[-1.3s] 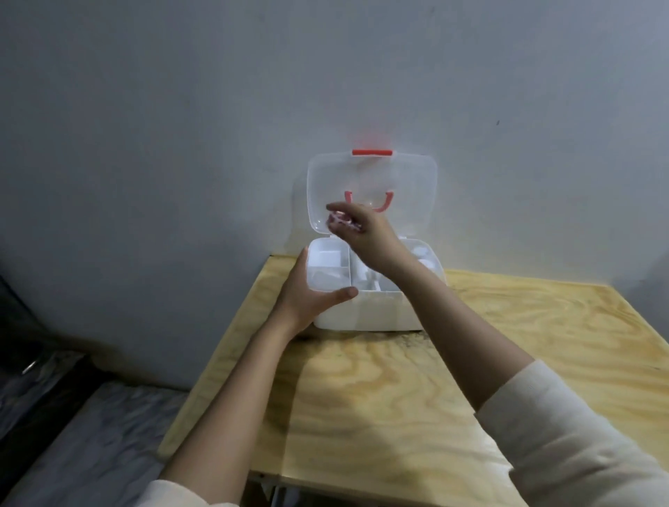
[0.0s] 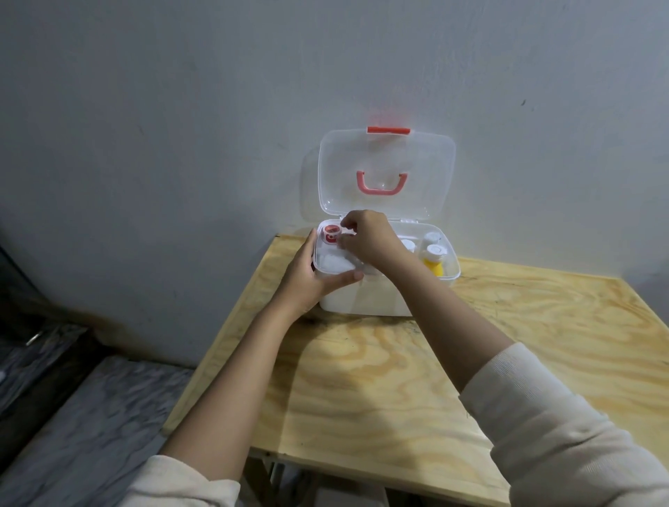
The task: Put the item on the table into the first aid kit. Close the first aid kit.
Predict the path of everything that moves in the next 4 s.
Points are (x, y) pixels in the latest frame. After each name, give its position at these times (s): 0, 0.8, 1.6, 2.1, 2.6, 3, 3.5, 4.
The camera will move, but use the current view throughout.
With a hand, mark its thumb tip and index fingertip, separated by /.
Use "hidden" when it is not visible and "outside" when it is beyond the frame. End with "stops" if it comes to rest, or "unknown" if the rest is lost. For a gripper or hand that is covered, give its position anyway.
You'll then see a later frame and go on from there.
white first aid kit with clear lid and red latch: (385, 261) (384, 260) (415, 267) (417, 267) (417, 269) (417, 267) (455, 271) (482, 255)
red and white medical tape roll: (347, 234) (383, 244) stops
left hand: (368, 271)/(340, 231) (365, 271)/(331, 231) (397, 278)/(364, 233) (396, 267)/(363, 228) (395, 261)/(365, 230) (391, 258)/(360, 228) (434, 260)/(394, 231) (455, 250)/(418, 216)
right hand: (338, 232)/(342, 221) (457, 149)/(441, 160) (491, 247)/(483, 231) (456, 235)/(455, 226) (434, 286)/(458, 238) (437, 281)/(466, 233) (476, 283)/(525, 243) (504, 266)/(550, 230)

